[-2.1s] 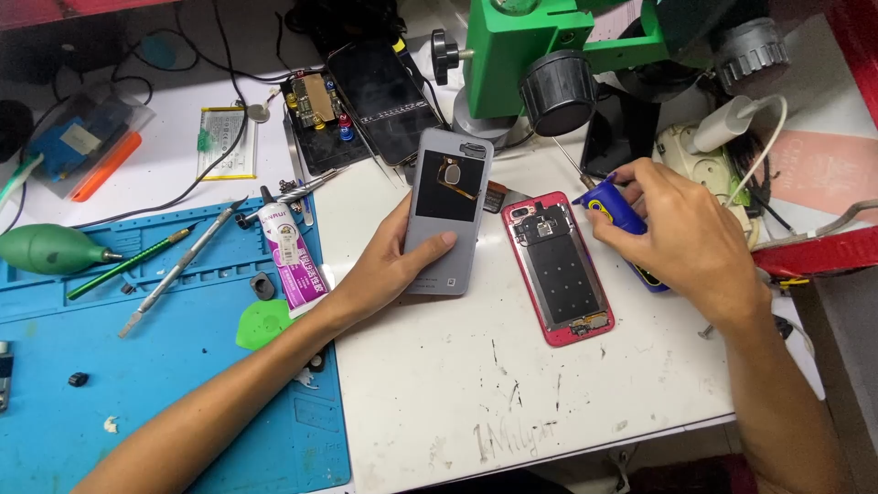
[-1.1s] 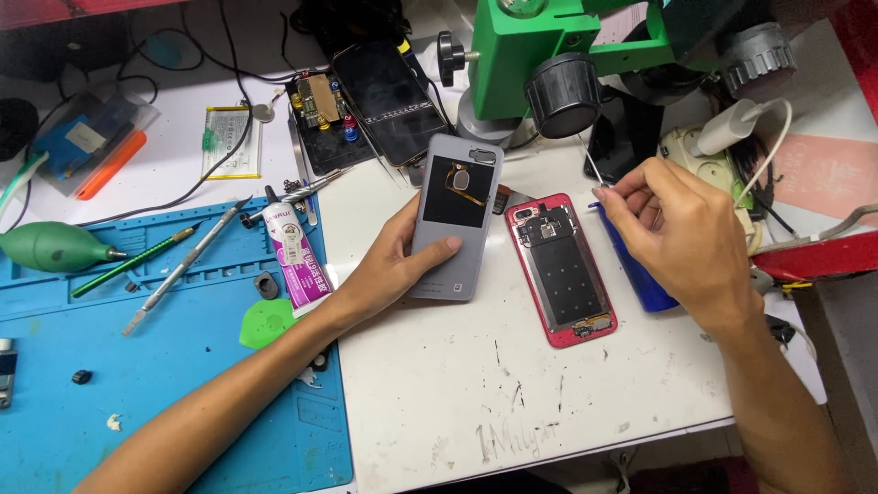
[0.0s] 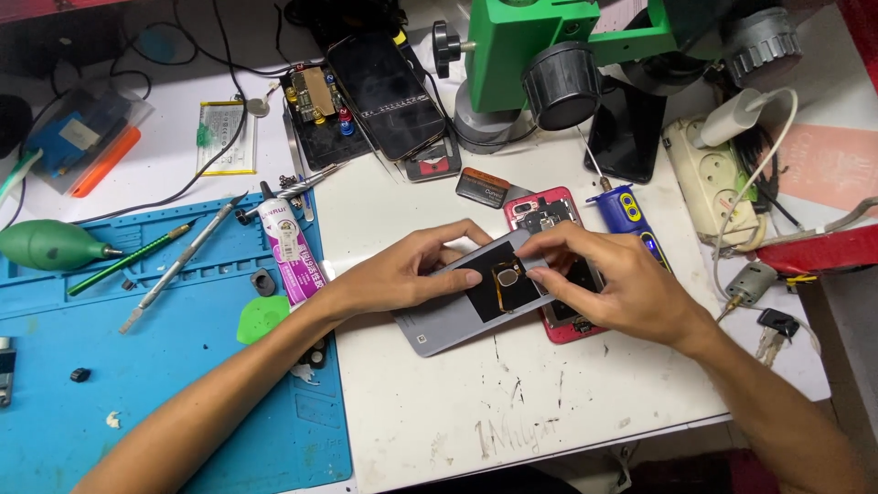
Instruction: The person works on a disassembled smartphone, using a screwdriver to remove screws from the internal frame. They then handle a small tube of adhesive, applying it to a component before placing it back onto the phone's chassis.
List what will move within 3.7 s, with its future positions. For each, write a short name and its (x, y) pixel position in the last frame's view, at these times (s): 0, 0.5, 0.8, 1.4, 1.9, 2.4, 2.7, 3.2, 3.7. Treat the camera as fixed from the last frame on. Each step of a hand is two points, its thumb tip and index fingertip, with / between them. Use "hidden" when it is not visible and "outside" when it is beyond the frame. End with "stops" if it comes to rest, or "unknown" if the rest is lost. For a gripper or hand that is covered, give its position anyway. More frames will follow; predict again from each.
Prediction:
gray phone back cover: (473, 292) (477, 301) (480, 308) (484, 322) (491, 318) (495, 318) (496, 324) (490, 330) (493, 332)
left hand: (480, 276)/(497, 264) (496, 271)/(500, 255) (498, 274)/(495, 262) (505, 284)/(491, 286) (507, 289)/(517, 254) (510, 287)/(513, 296) (511, 293)/(514, 296) (515, 303)/(512, 301) (512, 299)/(508, 305)
right hand: (533, 278)/(521, 255) (525, 283)/(518, 250) (520, 286)/(515, 233) (518, 291)/(504, 250) (519, 282)/(508, 253) (524, 274)/(520, 259) (528, 281)/(515, 264) (525, 287)/(515, 272) (528, 291)/(518, 276)

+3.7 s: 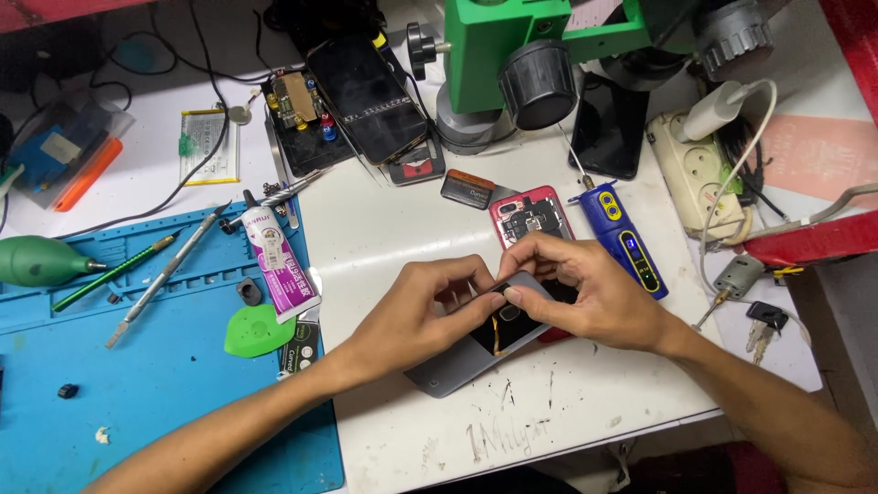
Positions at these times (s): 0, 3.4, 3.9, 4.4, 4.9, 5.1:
gray phone back cover: (480, 335) (399, 274) stops
silver precision screwdriver: (272, 202) (272, 202) (233, 174) (263, 158) (398, 256) (500, 267)
small clump of screws and metal bits: hidden (279, 212) (285, 210) (292, 207) (299, 204) (271, 199)
right hand: (511, 293)/(501, 278) (313, 191)/(308, 184) (254, 188)/(274, 182) (261, 151)/(290, 146) (396, 227)/(423, 221) (480, 240)/(474, 233)

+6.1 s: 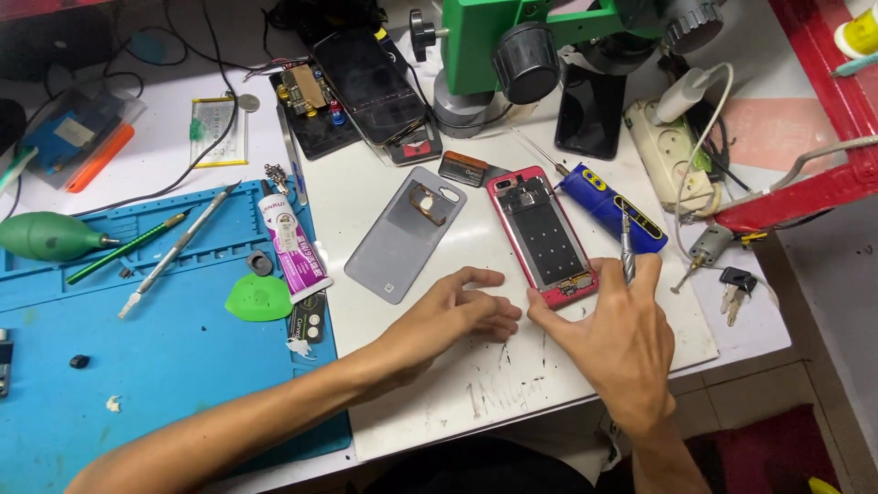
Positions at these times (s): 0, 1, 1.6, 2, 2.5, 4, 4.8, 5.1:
red phone chassis: (542, 237) (397, 236) (406, 234) (408, 233) (413, 239) (362, 221) (370, 220) (370, 220)
silver precision screwdriver: (627, 247) (469, 196) (479, 211) (481, 212) (492, 217) (487, 226) stops
left hand: (506, 300)/(512, 286) (379, 218)/(446, 230) (378, 211)/(449, 230) (384, 213)/(452, 238) (409, 221)/(452, 242) (319, 208)/(407, 208) (333, 199)/(416, 210) (336, 198)/(413, 209)
right hand: (530, 300)/(591, 275) (466, 206)/(456, 187) (482, 220)/(467, 205) (488, 217)/(476, 212) (491, 239)/(503, 199) (504, 240)/(466, 220) (491, 236)/(483, 210) (495, 236)/(488, 213)

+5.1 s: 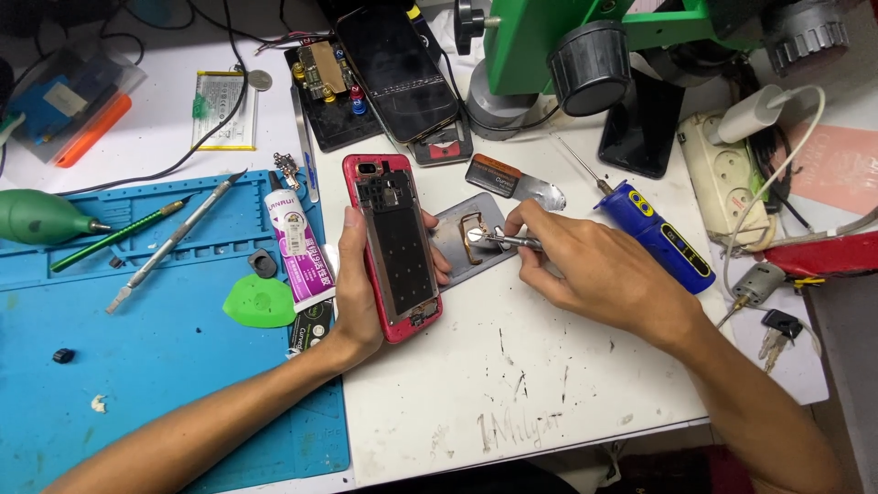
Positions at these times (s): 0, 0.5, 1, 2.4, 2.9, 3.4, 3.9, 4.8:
red phone chassis: (392, 247) (396, 247) (414, 249) (373, 309) (374, 306) (371, 308) (369, 306) (404, 296)
silver precision screwdriver: (516, 242) (529, 224) (521, 237) (501, 244) (528, 223) (507, 242) (512, 241) (533, 253)
left hand: (353, 210)/(437, 224) (352, 211)/(438, 220) (380, 213)/(443, 222) (331, 283)/(410, 272) (338, 273)/(415, 276) (342, 268)/(417, 273) (333, 265)/(415, 273) (413, 286)/(377, 204)
right hand: (524, 259)/(519, 232) (534, 240)/(533, 221) (510, 261)/(499, 217) (493, 262)/(489, 249) (527, 240)/(521, 230) (507, 258)/(502, 245) (508, 262)/(503, 239) (514, 253)/(500, 238)

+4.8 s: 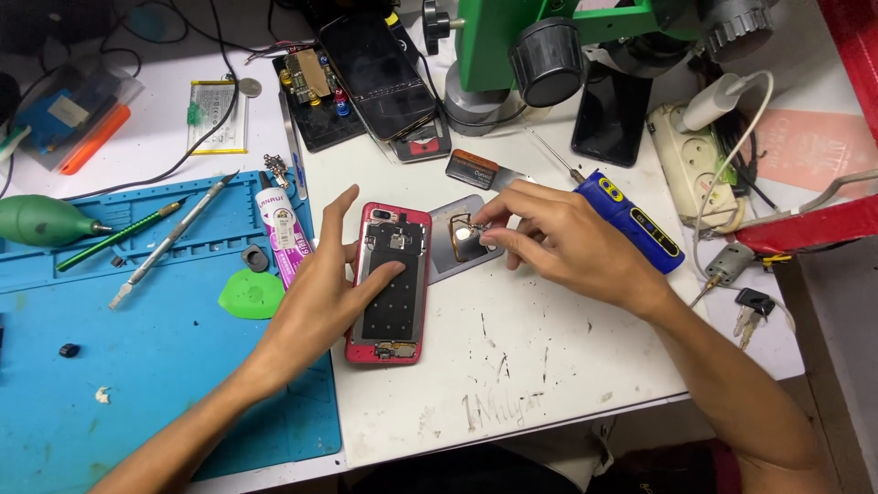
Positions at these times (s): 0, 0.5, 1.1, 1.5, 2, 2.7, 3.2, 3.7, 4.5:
red phone chassis: (388, 284) (395, 302) stops
silver precision screwdriver: (505, 236) (509, 269) (473, 252) (329, 227) (241, 204) (191, 201) (203, 198) (254, 223) (249, 216)
white and purple adhesive tube: (285, 233) (285, 233) (285, 233) (285, 233) (285, 233) (189, 238) (87, 219) stops
left hand: (395, 271)/(359, 197) (408, 277)/(387, 218) (490, 248)/(492, 212) (338, 234)/(364, 219) (254, 219)/(262, 233) (232, 223)/(193, 237) (207, 204)/(227, 208) (251, 207)/(284, 212) (247, 204)/(280, 212)
right hand: (487, 237)/(474, 224) (487, 240)/(473, 229) (481, 205)/(477, 199) (354, 196)/(353, 206) (262, 182)/(269, 192) (289, 192)/(286, 189) (293, 193)/(284, 193) (263, 172)/(251, 184) (240, 183)/(250, 183)

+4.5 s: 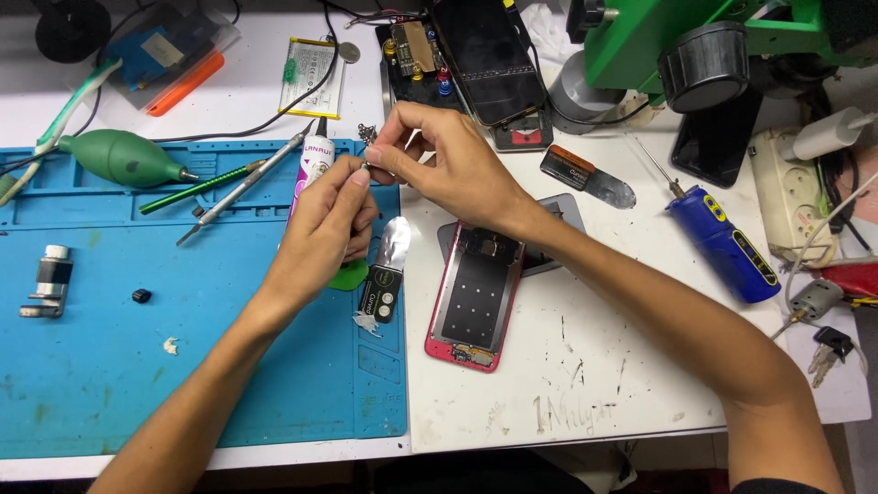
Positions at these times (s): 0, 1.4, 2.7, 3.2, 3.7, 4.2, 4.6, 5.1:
silver precision screwdriver: (359, 185) (343, 187) (330, 180) (297, 175) (282, 159) (295, 165) (305, 171) (309, 172)
left hand: (360, 173)/(389, 186) (340, 163)/(359, 164) (366, 177)/(376, 176) (352, 168)/(346, 175) (331, 157)/(330, 158) (340, 158)/(343, 164) (354, 162)/(348, 166) (352, 161)/(348, 170)
right hand: (365, 150)/(369, 152) (398, 147)/(387, 149) (375, 146)/(385, 158) (358, 160)/(355, 155) (386, 158)/(377, 159) (381, 158)/(384, 156) (378, 135)/(379, 143) (364, 153)/(366, 151)

